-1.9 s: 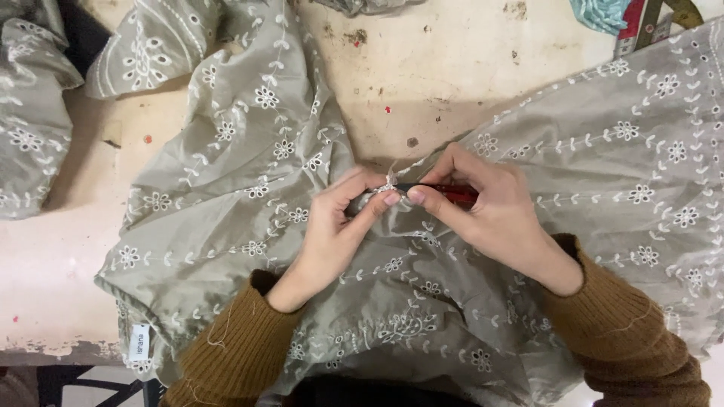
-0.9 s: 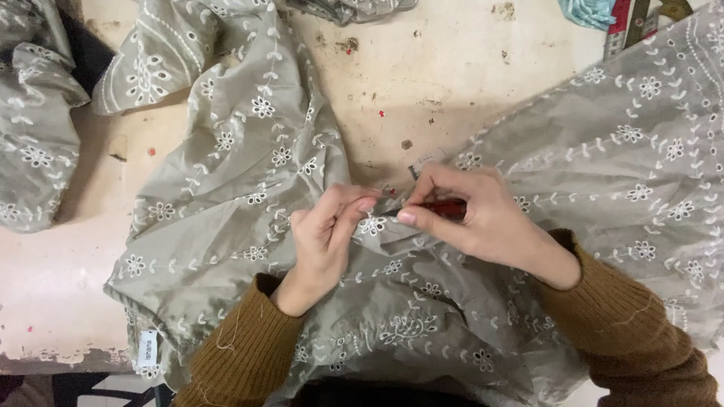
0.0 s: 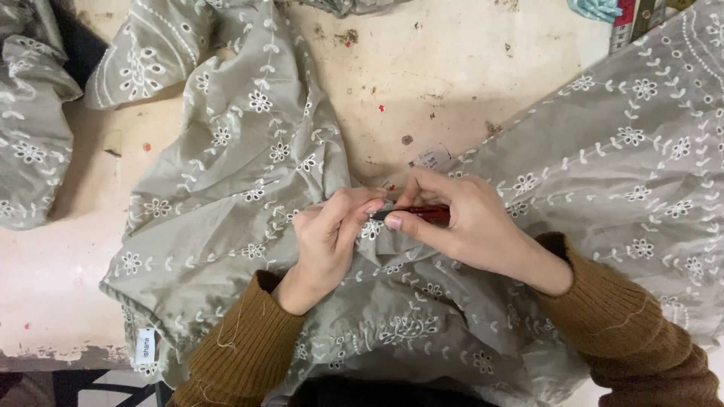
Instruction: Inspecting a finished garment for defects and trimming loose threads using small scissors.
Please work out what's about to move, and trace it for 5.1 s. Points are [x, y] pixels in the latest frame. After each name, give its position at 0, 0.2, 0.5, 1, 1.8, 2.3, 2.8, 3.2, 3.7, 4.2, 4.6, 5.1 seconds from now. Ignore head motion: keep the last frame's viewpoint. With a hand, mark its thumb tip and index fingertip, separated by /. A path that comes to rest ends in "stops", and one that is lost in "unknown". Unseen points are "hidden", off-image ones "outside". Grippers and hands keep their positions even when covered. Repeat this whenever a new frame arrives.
red and black thread snips: [416, 213] [415, 216] [418, 213] [419, 216] [415, 220] [424, 206] [438, 197] [442, 200] [442, 199] [418, 209] [413, 215] [410, 218]
left hand: [376, 200]/[383, 197] [371, 197]/[381, 196] [367, 192]/[375, 190] [365, 190]/[373, 187] [358, 191]/[370, 187] [355, 190]/[365, 186] [360, 184]/[361, 169] [386, 212]/[391, 191] [358, 191]/[367, 186] [362, 195]/[356, 186] stops
right hand: [390, 221]/[396, 210] [390, 222]/[395, 215] [389, 218]/[398, 216] [389, 223]/[394, 215] [383, 224]/[388, 216] [392, 208]/[394, 206] [388, 216]/[389, 198] [391, 206]/[393, 197] [395, 197]/[399, 191] [394, 221]/[396, 205] [388, 223]/[396, 210] [387, 226]/[387, 213]

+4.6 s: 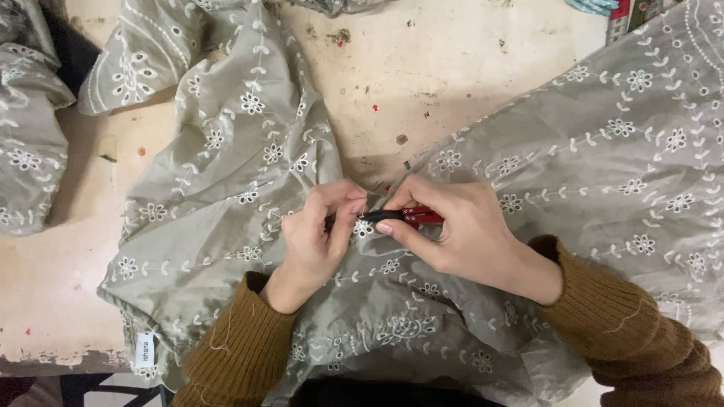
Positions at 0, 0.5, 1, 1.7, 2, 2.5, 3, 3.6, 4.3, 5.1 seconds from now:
red and black thread snips: [405, 216] [402, 219] [400, 224] [424, 205] [436, 230] [430, 244] [440, 206] [424, 208] [427, 193] [420, 205]
left hand: [357, 200]/[352, 190] [354, 199]/[352, 190] [357, 189]/[367, 180] [351, 191]/[353, 185] [299, 177]/[299, 151] [377, 225]/[378, 211] [371, 201]/[356, 181] [371, 201]/[371, 199] [373, 202]/[378, 204] [375, 204]/[378, 206]
right hand: [379, 225]/[387, 211] [378, 228]/[379, 214] [376, 236]/[378, 220] [387, 232]/[385, 202] [405, 203]/[402, 208] [414, 210]/[407, 211] [399, 208]/[399, 193] [392, 207]/[379, 200] [396, 202]/[389, 199] [395, 205]/[384, 212]

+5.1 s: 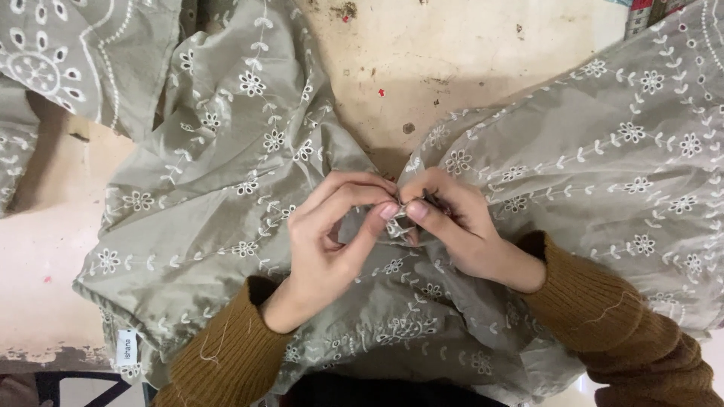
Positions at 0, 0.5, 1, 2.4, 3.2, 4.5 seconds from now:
red and black thread snips: [438, 205] [448, 198] [423, 217] [405, 207] [441, 227] [453, 200]
left hand: [392, 204]/[395, 205] [415, 241]/[392, 189] [382, 215]/[370, 203] [374, 209]/[366, 206] [382, 209]/[384, 201] [406, 221]/[398, 210]
right hand: [410, 203]/[397, 210] [419, 204]/[410, 200] [420, 232]/[435, 189] [397, 212]/[418, 194] [402, 215]/[411, 179] [409, 207]/[402, 212]

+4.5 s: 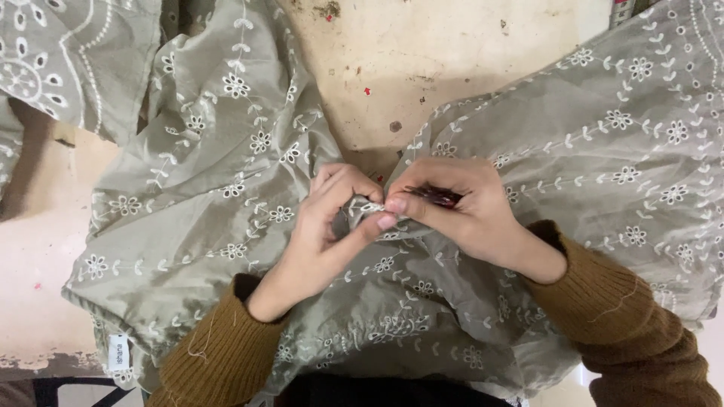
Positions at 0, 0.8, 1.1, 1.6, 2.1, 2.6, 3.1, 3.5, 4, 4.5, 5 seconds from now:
red and black thread snips: [436, 196] [422, 198] [422, 176] [423, 194] [420, 156] [419, 183] [416, 185] [413, 186] [420, 180] [438, 213] [435, 201]
grey-green embroidered garment: [394, 256] [391, 255] [392, 255] [396, 258] [392, 259] [396, 269] [394, 268] [394, 264] [396, 265] [400, 268] [399, 270]
left hand: [391, 218]/[384, 207] [378, 208]/[377, 187] [378, 198]/[375, 196] [385, 204]/[379, 181] [378, 192]/[366, 170] [380, 199]/[365, 175] [376, 200]/[366, 182] [378, 201]/[369, 181] [376, 200]/[369, 184] [369, 206]/[359, 217] [375, 211]/[367, 231]
right hand: [391, 204]/[386, 209] [393, 191]/[393, 188] [387, 177]/[385, 191] [388, 187]/[386, 189] [419, 160]/[423, 128] [397, 191]/[410, 176] [400, 194]/[410, 178] [399, 194]/[409, 181] [404, 189]/[416, 174] [393, 204]/[393, 197] [397, 188]/[389, 192]

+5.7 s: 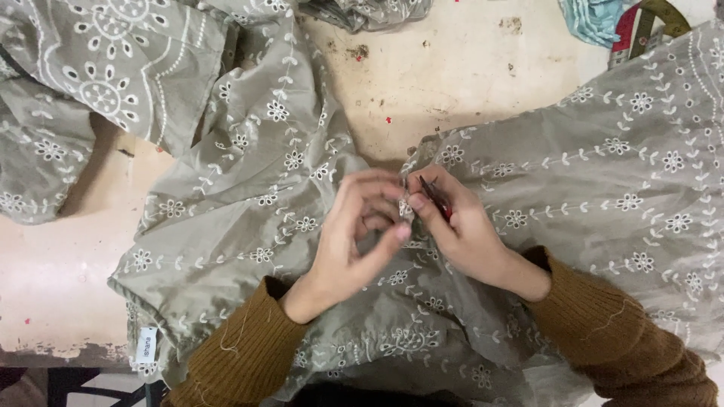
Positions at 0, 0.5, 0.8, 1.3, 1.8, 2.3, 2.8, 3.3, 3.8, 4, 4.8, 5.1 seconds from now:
red and black thread snips: [437, 199] [438, 210] [449, 195] [433, 193] [429, 193] [431, 195] [432, 197] [432, 195] [434, 197] [435, 198] [410, 221] [429, 224]
left hand: [404, 226]/[401, 193] [404, 212]/[398, 197] [395, 208]/[389, 191] [383, 194]/[387, 180] [382, 195]/[387, 185] [384, 195]/[387, 186] [384, 195]/[388, 186] [383, 196]/[387, 188] [387, 199]/[391, 191] [388, 200]/[393, 189] [390, 205]/[396, 193] [386, 196]/[395, 184]
right hand: [411, 191]/[405, 195] [408, 193]/[406, 196] [413, 188]/[414, 183] [410, 191]/[417, 185] [409, 196]/[416, 189] [410, 196]/[416, 192] [409, 198]/[417, 198] [414, 197]/[420, 193] [410, 196]/[417, 196] [410, 200]/[418, 197] [409, 202]/[398, 200] [413, 212]/[406, 207]

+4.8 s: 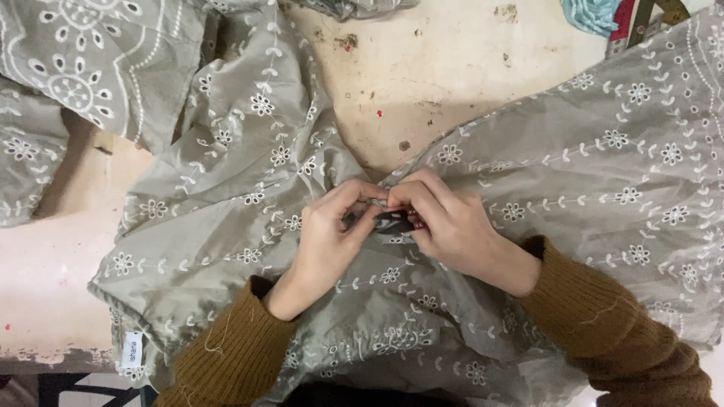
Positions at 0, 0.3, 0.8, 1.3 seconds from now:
red and black thread snips: [403, 223] [422, 226] [409, 247] [415, 236]
grey-green embroidered garment: [399, 265] [400, 264] [401, 263] [386, 297]
left hand: [382, 207]/[388, 195] [378, 198]/[387, 186] [385, 204]/[386, 198] [402, 260]/[406, 242]
right hand: [402, 203]/[390, 202] [405, 213]/[399, 209] [410, 238]/[394, 211] [406, 253]/[363, 199]

